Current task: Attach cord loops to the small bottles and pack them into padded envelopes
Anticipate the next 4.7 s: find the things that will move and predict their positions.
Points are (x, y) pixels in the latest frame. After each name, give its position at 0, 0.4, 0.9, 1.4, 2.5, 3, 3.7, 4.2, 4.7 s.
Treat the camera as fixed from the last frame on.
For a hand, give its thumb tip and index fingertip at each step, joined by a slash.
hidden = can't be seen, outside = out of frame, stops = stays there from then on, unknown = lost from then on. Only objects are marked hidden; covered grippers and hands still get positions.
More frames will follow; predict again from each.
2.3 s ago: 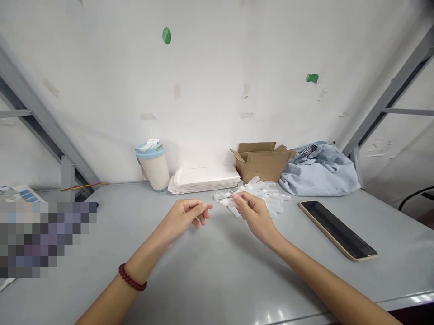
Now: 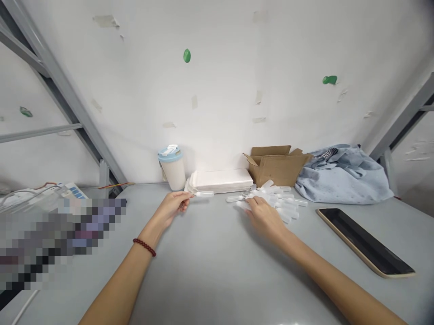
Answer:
small translucent bottle with cord loop: (242, 205) (236, 205) (233, 206) (234, 208) (234, 209) (231, 215) (229, 223) (229, 216) (209, 208)
left hand: (195, 195)/(194, 200) (200, 203)/(198, 206) (221, 208)/(224, 219) (221, 206)/(224, 217) (220, 210)/(221, 222) (221, 218)/(221, 232) (222, 227)/(221, 241) (218, 214)/(219, 228) (202, 210)/(198, 219)
right hand: (250, 211)/(246, 207) (245, 210)/(240, 205) (242, 211)/(236, 206) (241, 212)/(235, 205) (249, 211)/(233, 205) (248, 213)/(233, 211) (240, 220)/(230, 221) (237, 216)/(231, 213) (240, 214)/(236, 204)

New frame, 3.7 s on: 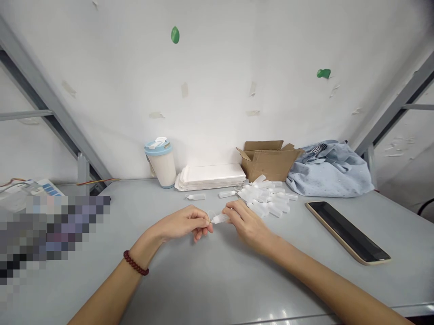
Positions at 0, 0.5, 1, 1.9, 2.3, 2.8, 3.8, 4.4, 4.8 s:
small translucent bottle with cord loop: (220, 218) (220, 211) (200, 204) (197, 206) (197, 206) (201, 197) hidden (196, 197) (196, 197)
small translucent bottle with cord loop: (227, 194) (227, 194) (227, 194) (221, 210) (225, 202) (239, 193) (231, 203) stops
left hand: (213, 223)/(212, 237) (209, 209)/(210, 223) (193, 206)/(189, 215) (192, 196)/(189, 197) (202, 206)/(200, 204) (198, 199)/(200, 197) (217, 203)/(214, 213) (217, 203)/(214, 215) (219, 206)/(214, 217)
right hand: (231, 216)/(222, 216) (229, 211)/(223, 209) (232, 209)/(228, 199) (236, 209)/(218, 204) (235, 205)/(224, 201) (238, 194)/(238, 196) (232, 201)/(230, 199) (231, 202)/(231, 201) (230, 204)/(228, 202)

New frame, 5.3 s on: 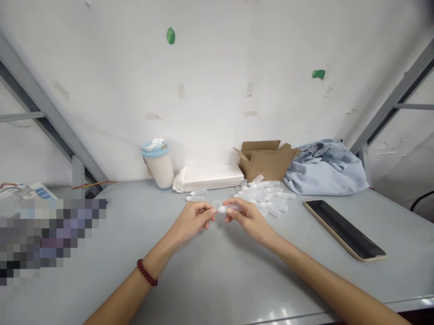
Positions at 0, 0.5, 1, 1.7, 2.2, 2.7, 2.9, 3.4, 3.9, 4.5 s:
small translucent bottle with cord loop: (229, 209) (226, 209) (226, 214) (199, 204) (201, 203) hidden hidden hidden hidden hidden
small translucent bottle with cord loop: hidden hidden hidden (241, 198) (239, 200) (231, 199) (229, 202) (227, 208) stops
left hand: (218, 208)/(215, 220) (215, 212)/(214, 219) (216, 216)/(214, 222) (188, 205)/(185, 211) (198, 208)/(200, 207) (210, 207)/(211, 197) (214, 206)/(216, 209) (215, 205)/(217, 214) (215, 206)/(217, 214) (215, 208)/(216, 218)
right hand: (228, 209)/(223, 207) (226, 211)/(222, 206) (223, 216)/(220, 213) (246, 202)/(240, 198) (244, 203)/(239, 202) (233, 200)/(228, 198) (230, 202)/(226, 204) (227, 205)/(223, 210) (228, 204)/(224, 211) (226, 208)/(223, 213)

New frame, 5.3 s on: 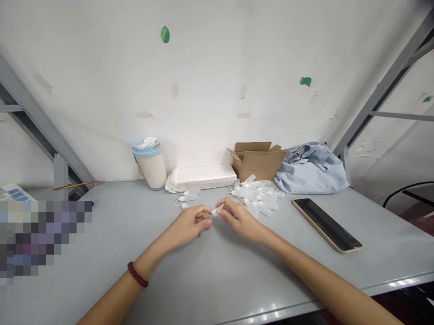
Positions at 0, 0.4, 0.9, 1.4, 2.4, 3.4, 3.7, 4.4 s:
small translucent bottle with cord loop: (219, 211) (216, 216) (197, 216) (186, 214) hidden hidden hidden hidden
small translucent bottle with cord loop: hidden hidden (241, 193) (238, 194) (220, 204) stops
left hand: (212, 220)/(214, 218) (206, 215)/(202, 225) (185, 216)/(179, 224) (176, 213)/(168, 221) (203, 208)/(203, 212) (207, 206)/(203, 215) stops
right hand: (218, 210)/(216, 210) (220, 206)/(219, 204) (243, 197)/(239, 193) (243, 197)/(237, 194) (223, 200)/(223, 209) (224, 198)/(230, 214) stops

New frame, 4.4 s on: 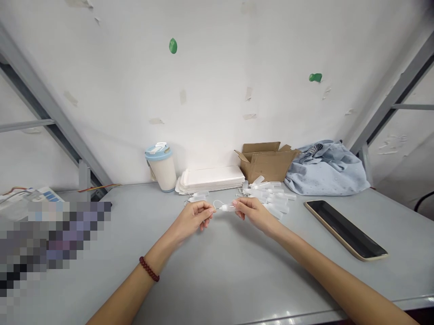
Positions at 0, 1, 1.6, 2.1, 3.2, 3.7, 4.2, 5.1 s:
small translucent bottle with cord loop: (230, 208) (228, 212) (215, 200) (203, 193) stops
small translucent bottle with cord loop: hidden hidden hidden (256, 199) (234, 207) (233, 210) (234, 210) (240, 199)
left hand: (217, 209)/(213, 217) (218, 212)/(215, 223) (207, 202)/(203, 209) (189, 196)/(190, 193) (218, 208)/(221, 211) (221, 213)/(223, 219) (221, 211)/(224, 216) (216, 214)/(218, 220)
right hand: (233, 200)/(241, 216) (231, 205)/(236, 219) (236, 199)/(236, 195) (255, 196)/(259, 203) (236, 204)/(234, 213) (234, 207)/(233, 215) (235, 206)/(234, 216) (242, 197)/(242, 207)

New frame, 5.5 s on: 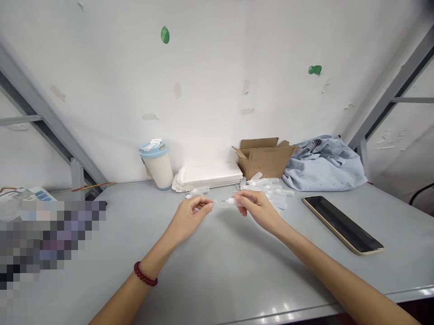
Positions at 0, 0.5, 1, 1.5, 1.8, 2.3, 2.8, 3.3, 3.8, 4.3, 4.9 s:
small translucent bottle with cord loop: (236, 201) (233, 205) (232, 206) (231, 207) (231, 209) (227, 215) (227, 212) (222, 205) (200, 194) stops
small translucent bottle with cord loop: hidden hidden hidden hidden hidden hidden hidden hidden (246, 187) (246, 188) (228, 203)
left hand: (214, 203)/(215, 205) (217, 209)/(218, 216) (217, 207)/(220, 216) (217, 208)/(221, 215) (217, 210)/(221, 217) (217, 217)/(221, 227) (219, 214)/(221, 221) (212, 206)/(211, 215) (190, 195)/(190, 201) (200, 208)/(201, 211) (212, 205)/(212, 210)
right hand: (236, 197)/(237, 207) (234, 199)/(234, 209) (234, 200)/(234, 211) (232, 203)/(231, 213) (231, 204)/(228, 214) (227, 210)/(227, 217) (227, 206)/(227, 213) (232, 199)/(230, 202) (253, 191)/(248, 187) (249, 189)/(244, 185) (230, 201)/(226, 202)

